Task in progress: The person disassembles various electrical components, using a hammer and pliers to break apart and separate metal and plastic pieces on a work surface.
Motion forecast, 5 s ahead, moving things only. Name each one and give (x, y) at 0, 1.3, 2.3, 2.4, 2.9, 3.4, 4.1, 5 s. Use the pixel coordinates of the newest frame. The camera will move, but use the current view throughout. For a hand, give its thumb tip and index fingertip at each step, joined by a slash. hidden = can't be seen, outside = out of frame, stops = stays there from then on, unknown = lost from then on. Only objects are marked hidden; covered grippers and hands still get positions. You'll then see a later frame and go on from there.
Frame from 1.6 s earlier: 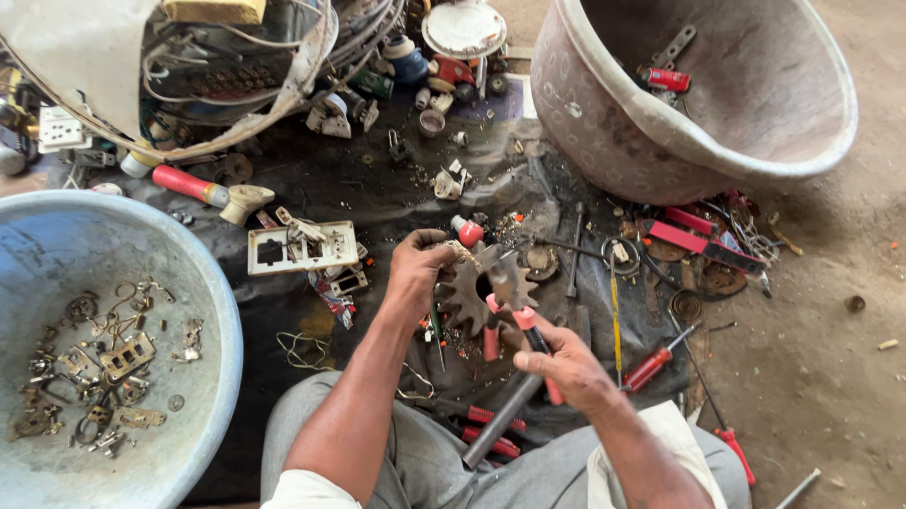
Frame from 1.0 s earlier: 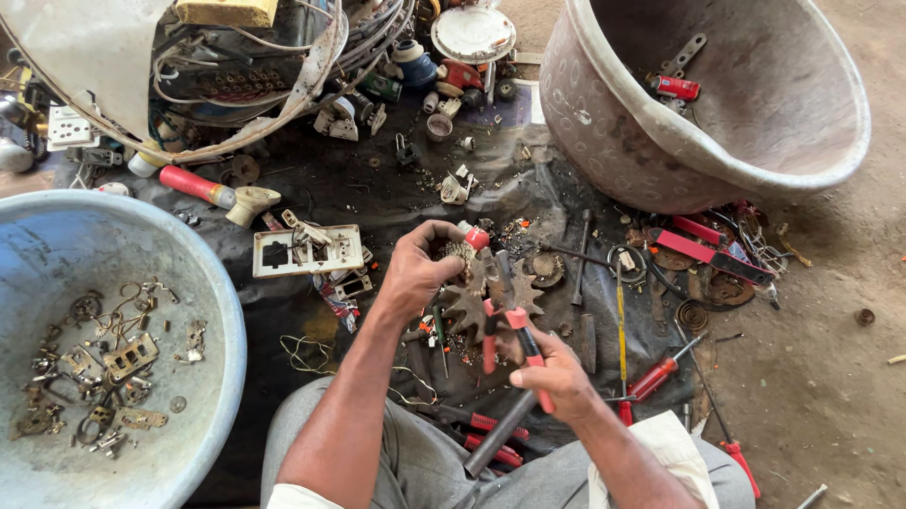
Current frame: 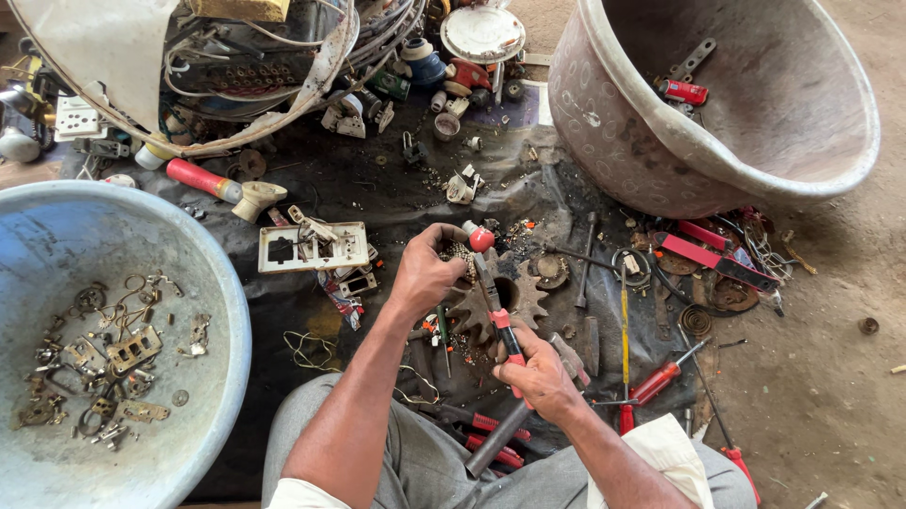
red and black handled pliers: (500, 318) (502, 310) (524, 309) (518, 311) (694, 267) (536, 308) (475, 379) (484, 373)
small perforated metal component: (462, 254) (461, 244) (478, 260) (479, 258) (462, 257) (446, 256) (445, 246) (507, 299)
left hand: (462, 260)/(465, 239) (468, 246)/(454, 224) (488, 260)/(483, 253) (494, 256)/(489, 251) (497, 293)/(504, 302) (443, 238)/(449, 238) (463, 254)/(454, 238) (466, 274)/(490, 259)
right hand: (499, 372)/(505, 365) (508, 359)/(506, 351) (538, 348)/(524, 325) (523, 352)/(516, 336) (644, 285)/(655, 273) (546, 368)/(533, 340) (489, 402)/(491, 377) (511, 299)/(504, 285)

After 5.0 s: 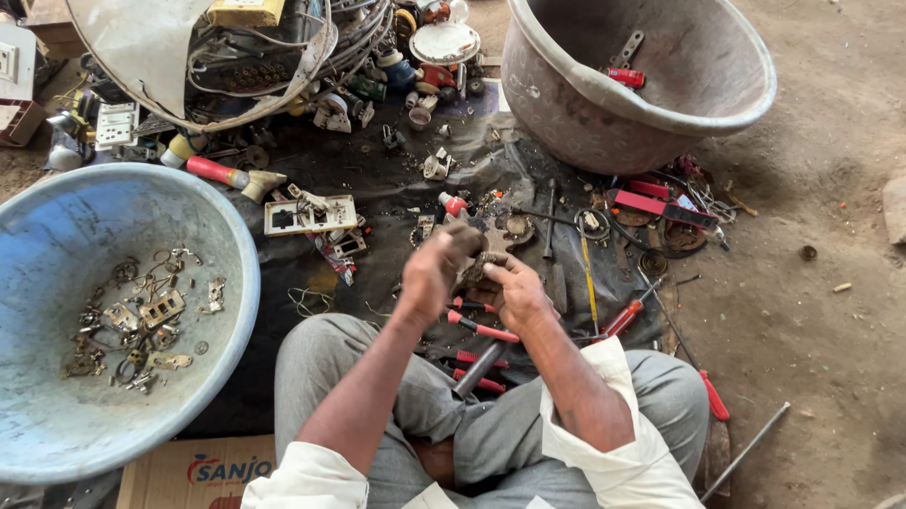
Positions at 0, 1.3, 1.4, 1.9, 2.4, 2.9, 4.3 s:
hammer with metal handle: (488, 359) (488, 359) (488, 359) (504, 347) (551, 342) (529, 283) (526, 259)
small perforated metal component: (481, 260) (428, 258) (440, 254) (464, 249) (464, 250) (453, 267) (457, 274)
left hand: (443, 238)/(463, 226) (431, 248)/(432, 234) (452, 240)/(453, 230) (470, 249)/(467, 239) (457, 249)/(455, 237) (430, 278)/(441, 267) (433, 278)/(442, 270)
right hand: (486, 261)/(479, 250) (485, 253)/(486, 240) (487, 266)/(488, 259) (516, 316)/(525, 321) (545, 335)/(542, 345) (521, 308)/(530, 285) (518, 290)/(525, 277)

